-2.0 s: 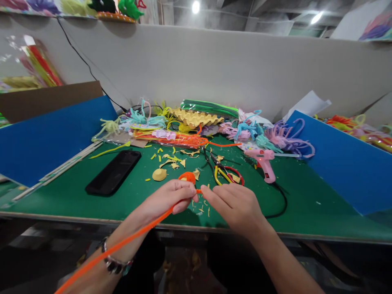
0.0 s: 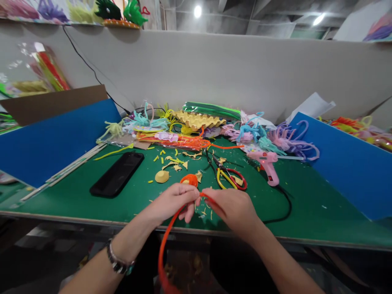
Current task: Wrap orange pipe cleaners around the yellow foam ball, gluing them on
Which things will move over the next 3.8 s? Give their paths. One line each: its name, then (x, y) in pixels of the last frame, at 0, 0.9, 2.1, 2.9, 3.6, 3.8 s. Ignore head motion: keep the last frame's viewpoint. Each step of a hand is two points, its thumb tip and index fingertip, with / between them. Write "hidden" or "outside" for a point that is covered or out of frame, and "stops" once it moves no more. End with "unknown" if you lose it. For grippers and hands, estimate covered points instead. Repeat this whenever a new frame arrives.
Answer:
long orange pipe cleaner: (202, 194) (200, 189) (199, 201) (201, 206) (202, 204) (204, 204)
left hand: (200, 193)/(195, 209) (197, 190)/(189, 205) (201, 201)/(195, 213) (200, 202)/(195, 220) (205, 201)/(198, 216) (205, 205)/(200, 218)
right hand: (205, 198)/(201, 197) (215, 200)/(214, 195) (210, 205)/(199, 195) (214, 211)/(204, 206) (215, 207)/(205, 202) (215, 207)/(209, 207)

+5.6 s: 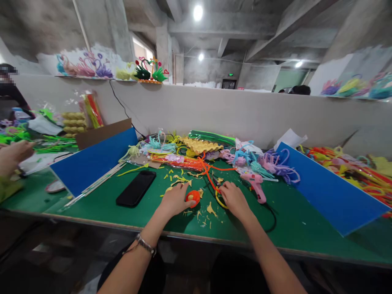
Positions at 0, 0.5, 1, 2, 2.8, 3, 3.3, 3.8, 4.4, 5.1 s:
yellow foam ball with orange wrapping: (193, 198) (199, 184) (190, 184) (185, 180) (190, 183) (191, 184) (189, 184) (192, 186) (193, 188) (194, 189)
pink hot glue gun: (253, 182) (253, 182) (253, 182) (258, 174) (231, 184) (231, 184) (228, 185) (227, 187) (231, 188) (231, 189)
left hand: (194, 200)/(191, 186) (200, 190)/(201, 180) (187, 179)/(192, 180) (185, 175)/(182, 176) (195, 188)/(191, 171) (193, 186)/(193, 174) (195, 190)/(192, 174) (195, 194)/(195, 176) (194, 195)/(195, 175) (194, 198)/(195, 176)
right hand: (222, 190)/(218, 196) (212, 186)/(208, 182) (232, 190)/(229, 191) (241, 182)/(255, 185) (222, 193)/(228, 190) (222, 194)/(227, 194) (222, 195)/(227, 194) (223, 197)/(227, 196) (226, 198)/(230, 198) (229, 198)/(230, 198)

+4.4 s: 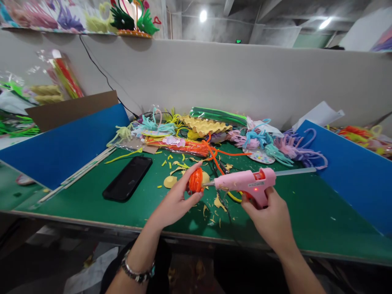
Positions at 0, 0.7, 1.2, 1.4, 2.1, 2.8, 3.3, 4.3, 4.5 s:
yellow foam ball with orange wrapping: (198, 180) (199, 182) (200, 184) (200, 184) (200, 186) (202, 188) stops
pink hot glue gun: (250, 182) (250, 182) (251, 180) (251, 180) (250, 180) (254, 178) (254, 177) (257, 177) (257, 177)
left hand: (199, 191)/(201, 163) (200, 194)/(201, 165) (200, 196)/(201, 172) (202, 198)/(202, 174) (200, 200)/(203, 175) (198, 203)/(204, 175) (198, 202)/(206, 176) stops
right hand: (244, 195)/(247, 194) (246, 195)/(247, 193) (247, 194)/(249, 192) (248, 193)/(249, 192) (243, 194)/(249, 195) (250, 191)/(252, 190) (251, 191)/(254, 192) stops

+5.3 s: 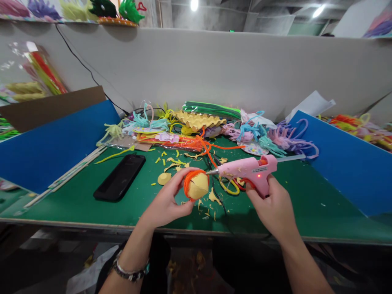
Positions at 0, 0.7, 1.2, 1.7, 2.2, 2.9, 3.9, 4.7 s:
yellow foam ball with orange wrapping: (196, 185) (194, 185) (194, 184) (192, 182) (189, 180) (191, 175) (190, 177) (190, 181)
pink hot glue gun: (252, 170) (251, 170) (250, 171) (250, 172) (248, 173) (244, 178) (246, 176) (251, 173)
left hand: (192, 201)/(200, 172) (195, 201)/(193, 171) (196, 199)/(193, 170) (194, 197)/(189, 169) (195, 196)/(186, 167) (199, 188)/(191, 166) (194, 182)/(193, 159) (192, 191)/(192, 159)
right hand: (248, 184)/(249, 182) (248, 184)/(247, 182) (241, 184)/(248, 185) (247, 185)/(247, 183) (246, 185)/(249, 184) (231, 190)/(241, 191) (241, 187)/(244, 188) (248, 185)/(247, 183)

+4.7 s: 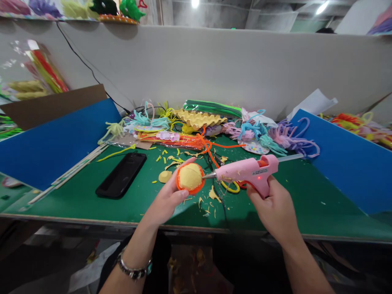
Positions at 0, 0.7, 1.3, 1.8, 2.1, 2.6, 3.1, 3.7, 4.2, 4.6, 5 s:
long orange pipe cleaner: (214, 161) (214, 161) (214, 161) (214, 161) (211, 161) (240, 153) (264, 176) (256, 172) (245, 182) (243, 193) (238, 200)
yellow foam ball with orange wrapping: (190, 178) (195, 187) (188, 180) (183, 177) (180, 178) (176, 174) (178, 173) (185, 178) (180, 176) (182, 179) (200, 194)
pink hot glue gun: (251, 171) (277, 158) (274, 165) stops
left hand: (192, 188)/(193, 157) (192, 195)/(201, 171) (189, 183)/(187, 171) (183, 179)/(184, 171) (181, 179)/(182, 171) (178, 175)/(180, 167) (179, 171)/(184, 168) (185, 177)/(189, 173) (180, 174)/(183, 172) (182, 178)/(185, 175) (201, 198)/(205, 186)
right hand: (249, 183)/(247, 180) (263, 169)/(270, 170) (275, 176)/(277, 173) (220, 137)/(218, 139) (198, 139)/(201, 136) (223, 118)/(220, 122) (275, 136)/(276, 137) (240, 165)/(225, 156) (206, 204)/(215, 208) (205, 219)/(213, 221) (226, 197)/(222, 201)

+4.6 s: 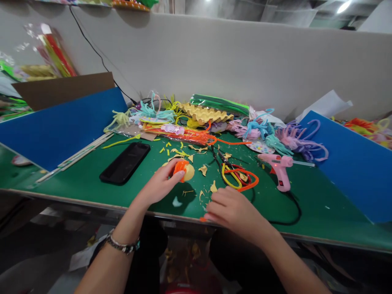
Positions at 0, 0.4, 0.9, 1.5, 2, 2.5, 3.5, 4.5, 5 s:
long orange pipe cleaner: (246, 188) (242, 193) (234, 194) (233, 188) (228, 190) (229, 185) (239, 212) (232, 170) (276, 184)
yellow foam ball with orange wrapping: (184, 171) (202, 187) (205, 192) (207, 195) (207, 195) (207, 193) (203, 185) (187, 171) (186, 169)
left hand: (185, 170)/(187, 167) (203, 190)/(207, 180) (206, 196)/(211, 183) (210, 200)/(212, 187) (210, 200)/(212, 187) (209, 200)/(212, 187) (204, 195)/(207, 173) (186, 171)/(192, 162) (184, 169)/(191, 162)
right hand: (206, 211)/(214, 214) (230, 190)/(224, 194) (225, 189)/(227, 200) (216, 184)/(221, 196) (218, 182)/(220, 195) (211, 183)/(223, 192) (226, 213)/(212, 188) (230, 157)/(226, 166) (259, 161)/(251, 159)

